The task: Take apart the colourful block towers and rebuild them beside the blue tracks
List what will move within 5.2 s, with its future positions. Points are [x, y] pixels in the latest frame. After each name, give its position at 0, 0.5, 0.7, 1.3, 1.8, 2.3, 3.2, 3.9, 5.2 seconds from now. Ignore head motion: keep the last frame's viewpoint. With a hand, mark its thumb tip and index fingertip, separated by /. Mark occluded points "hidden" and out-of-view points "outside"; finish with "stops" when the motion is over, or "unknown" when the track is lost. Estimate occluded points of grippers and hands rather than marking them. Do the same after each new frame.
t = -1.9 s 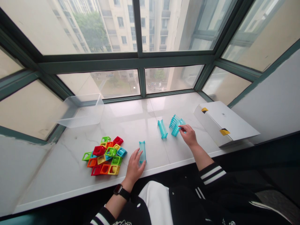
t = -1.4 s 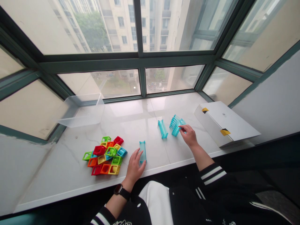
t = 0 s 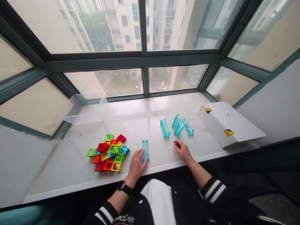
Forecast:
straight translucent blue track: [145, 150] [145, 150] [146, 150] [151, 145] [157, 143] [164, 139] [161, 131] [165, 130] [165, 126]
left hand: [145, 158]/[145, 150] [146, 158]/[146, 149] [147, 159]/[146, 150] [145, 158]/[144, 149] [145, 158]/[144, 150] [145, 158]/[145, 151] [164, 144]/[160, 139] [166, 145]/[163, 137] [170, 138]/[167, 131]
right hand: [175, 145]/[174, 143] [152, 161]/[149, 153] [150, 163]/[147, 159] [158, 152]/[156, 152] [163, 151]/[162, 149] [170, 148]/[169, 146] [169, 142]/[165, 140] [173, 140]/[169, 138] [169, 137]/[167, 130]

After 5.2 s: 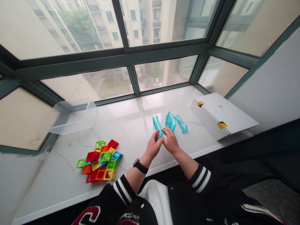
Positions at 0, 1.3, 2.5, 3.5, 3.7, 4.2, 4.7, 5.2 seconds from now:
cluster of colourful blocks: [100, 162] [100, 162] [100, 162] [104, 162] [104, 161] [106, 161] [121, 156] [135, 153]
green cube block: [105, 157] [105, 157] [105, 157] [107, 157] [107, 156] [110, 155] [125, 150] [141, 147]
red cube block: [93, 157] [93, 157] [93, 157] [93, 157] [93, 157] [97, 157] [114, 153] [130, 152]
yellow cube block: [110, 174] [110, 174] [110, 174] [112, 173] [112, 173] [115, 172] [130, 168] [146, 164]
left hand: [163, 138]/[159, 131] [163, 140]/[158, 132] [147, 157]/[150, 150] [95, 156]/[87, 153] [97, 157]/[89, 154] [100, 158]/[96, 155] [115, 154]/[111, 151] [131, 153]/[126, 148]
right hand: [163, 136]/[160, 130] [163, 139]/[164, 132] [171, 146]/[168, 140] stops

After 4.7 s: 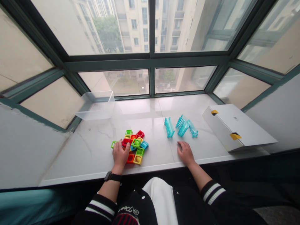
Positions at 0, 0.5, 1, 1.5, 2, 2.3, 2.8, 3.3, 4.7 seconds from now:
cluster of colourful blocks: [132, 148] [145, 147] stops
green cube block: [136, 143] [150, 143] [152, 142] [153, 142] [153, 142] [153, 142] [154, 142] [166, 141] [178, 144]
red cube block: [127, 143] [141, 144] [143, 146] stops
yellow cube block: [138, 159] [154, 158] [156, 158] stops
left hand: [127, 144]/[124, 141] [141, 146]/[137, 141] [139, 149]/[139, 143] [128, 149]/[127, 144] [132, 150]/[130, 144] [132, 149]/[130, 142] [147, 148]/[145, 138] stops
right hand: [179, 148]/[177, 142] [179, 148]/[177, 143] [179, 148]/[177, 143] [178, 148]/[176, 143] [161, 149]/[159, 144] [157, 149]/[155, 139] [155, 146]/[155, 139] [167, 144]/[167, 138] [179, 142]/[178, 141]

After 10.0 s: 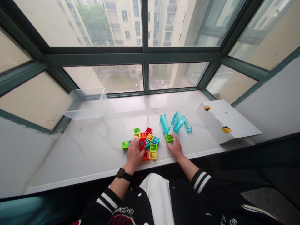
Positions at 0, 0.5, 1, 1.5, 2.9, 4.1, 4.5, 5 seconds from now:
red cube block: [142, 144] [142, 144] [145, 144] [147, 142] [155, 147] [181, 137] stops
left hand: [143, 145]/[142, 138] [143, 145]/[141, 137] [144, 147]/[143, 139] [144, 146]/[142, 137] [154, 153]/[153, 143] [150, 147]/[148, 139] stops
right hand: [168, 142]/[172, 134] [169, 142]/[173, 134] [152, 146]/[151, 136] [148, 146]/[148, 139] [155, 153]/[153, 141] [179, 140]/[182, 133] stops

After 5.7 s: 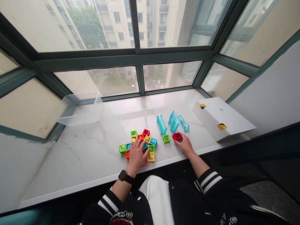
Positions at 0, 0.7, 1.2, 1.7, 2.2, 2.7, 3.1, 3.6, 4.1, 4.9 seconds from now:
yellow cube block: [151, 157] [151, 157] [151, 157] [151, 157] [151, 157] [152, 159] [153, 157] [165, 143] [153, 146] [156, 148]
left hand: [148, 149]/[146, 141] [148, 149]/[146, 141] [145, 147]/[146, 141] [148, 149]/[145, 141] [147, 149]/[145, 141] [146, 148]/[146, 141] [146, 148]/[146, 141] [144, 149]/[145, 144] [150, 153]/[148, 141] [154, 154]/[152, 146]
right hand: [175, 140]/[178, 133] [175, 140]/[178, 134] [184, 140]/[184, 133] [154, 162]/[150, 160] [155, 162]/[154, 161] [155, 163]/[156, 155] [153, 163]/[152, 154] [167, 145]/[165, 137] [157, 148]/[154, 139] [155, 153]/[154, 143]

